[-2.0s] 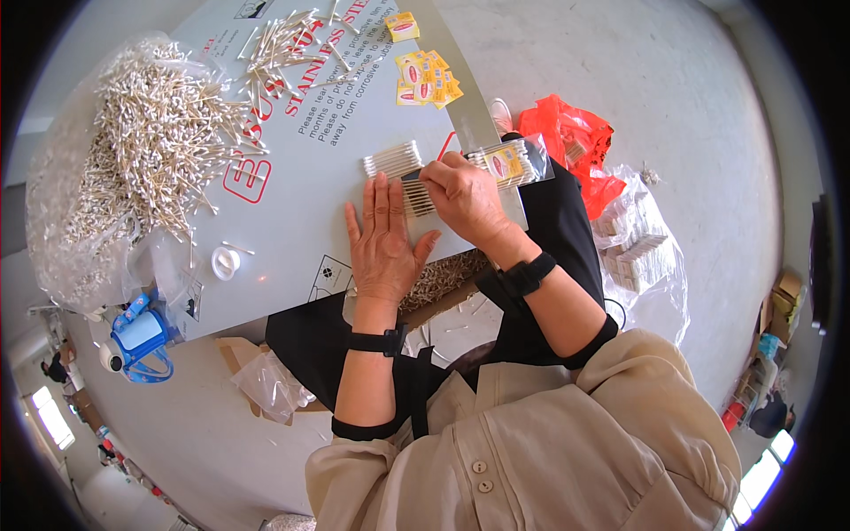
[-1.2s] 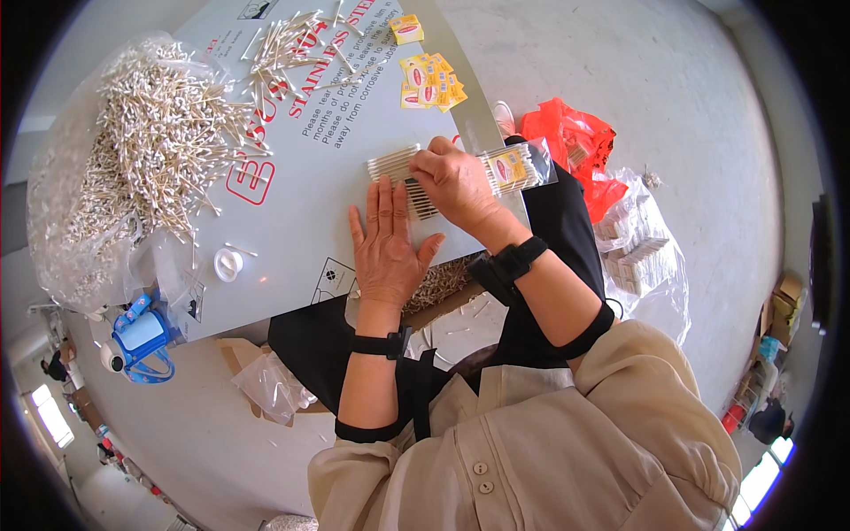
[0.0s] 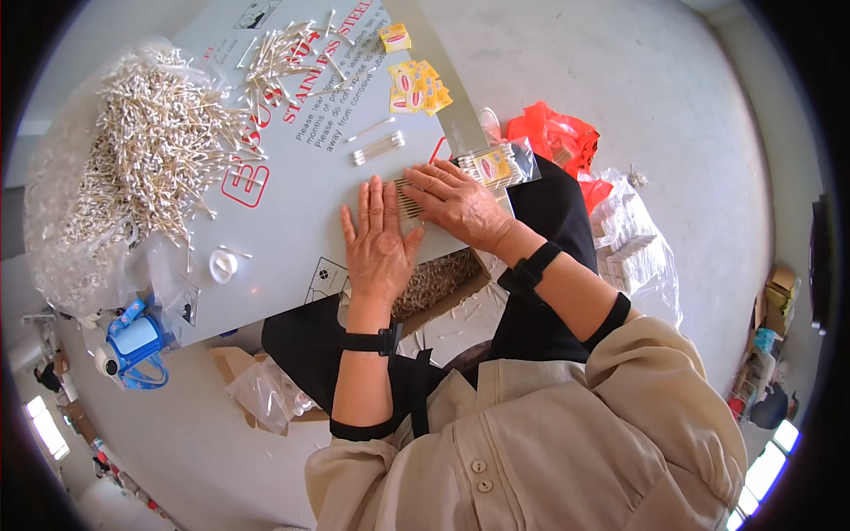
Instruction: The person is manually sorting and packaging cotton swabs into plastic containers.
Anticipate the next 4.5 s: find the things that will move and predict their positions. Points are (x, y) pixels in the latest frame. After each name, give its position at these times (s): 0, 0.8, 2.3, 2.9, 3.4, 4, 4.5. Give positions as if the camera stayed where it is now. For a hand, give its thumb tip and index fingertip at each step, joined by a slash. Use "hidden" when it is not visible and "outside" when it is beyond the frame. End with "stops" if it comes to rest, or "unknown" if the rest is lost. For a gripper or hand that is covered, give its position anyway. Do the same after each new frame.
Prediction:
flat row of cotton swabs: (409, 198) (429, 188) (469, 174) hidden hidden hidden hidden
small bundle of cotton swabs: (379, 147) (379, 147) (379, 147) (370, 154) (371, 164) (371, 206) (370, 204)
handful of loose cotton swabs: hidden hidden hidden hidden (243, 153) (316, 181) (322, 178)
left hand: (421, 225)/(387, 183) (445, 219)/(407, 176) (463, 164)/(436, 135) (239, 192)/(227, 180) (251, 164)/(247, 155) (291, 187)/(280, 180) (297, 185)/(302, 164)
right hand: (425, 217)/(408, 188) (476, 195)/(483, 141) (508, 150)/(500, 134) (387, 175)/(376, 138) (383, 182)/(370, 145) (395, 224)/(375, 199) (399, 214)/(385, 194)

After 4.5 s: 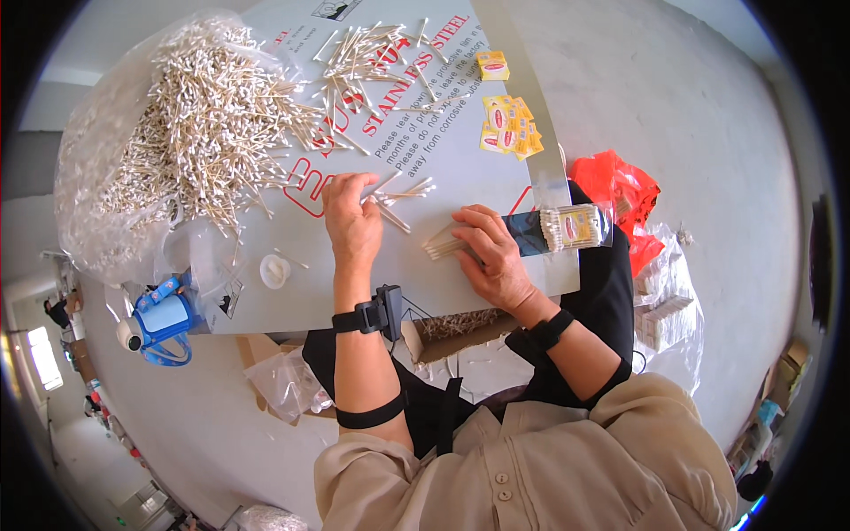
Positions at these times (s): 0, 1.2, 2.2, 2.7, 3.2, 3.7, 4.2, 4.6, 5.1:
small bundle of cotton swabs: (445, 242) (442, 243) (441, 242) (441, 241) (440, 242) (450, 234) (452, 221) (445, 233) (471, 226)
handful of loose cotton swabs: (397, 202) (395, 202) (395, 202) (395, 202) (404, 195) (436, 212) (448, 207) hidden hidden
single cotton swab: (381, 185) (356, 255) (412, 280) hidden hidden hidden hidden hidden hidden
left hand: (367, 201)/(375, 181) (365, 269)/(361, 258) (411, 291)/(411, 290) (399, 269)/(398, 263) (408, 222)/(407, 211) (420, 216)/(414, 198) (454, 229)/(418, 185) (440, 236)/(401, 199) (481, 243)/(441, 199)
right hand: (470, 254)/(460, 233) (465, 251)/(458, 231) (462, 245)/(458, 228) (466, 245)/(461, 227) (465, 251)/(458, 231) (469, 246)/(466, 222) (476, 230)/(474, 209) (486, 218)/(478, 195) (520, 204)/(501, 184)

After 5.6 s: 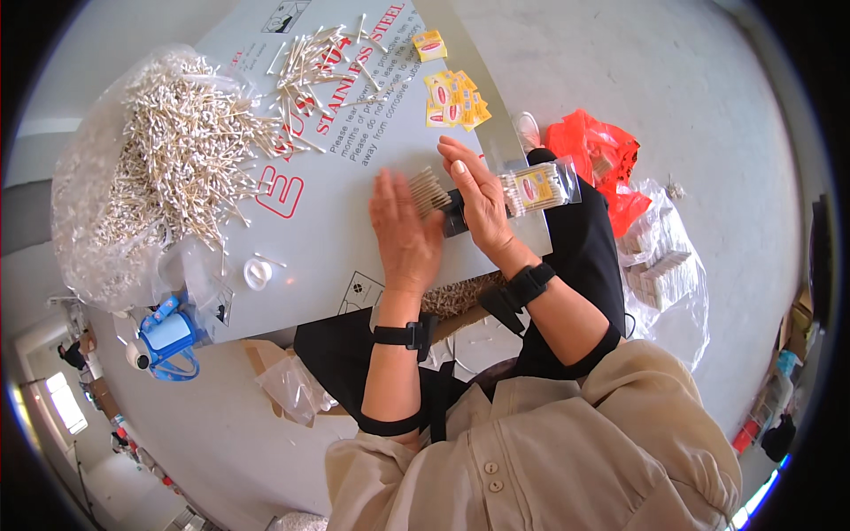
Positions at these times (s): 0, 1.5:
small bundle of cotton swabs: (426, 191) (438, 222)
left hand: (444, 211)/(402, 173) (280, 163)/(270, 133)
right hand: (457, 163)/(440, 147) (463, 195)/(458, 179)

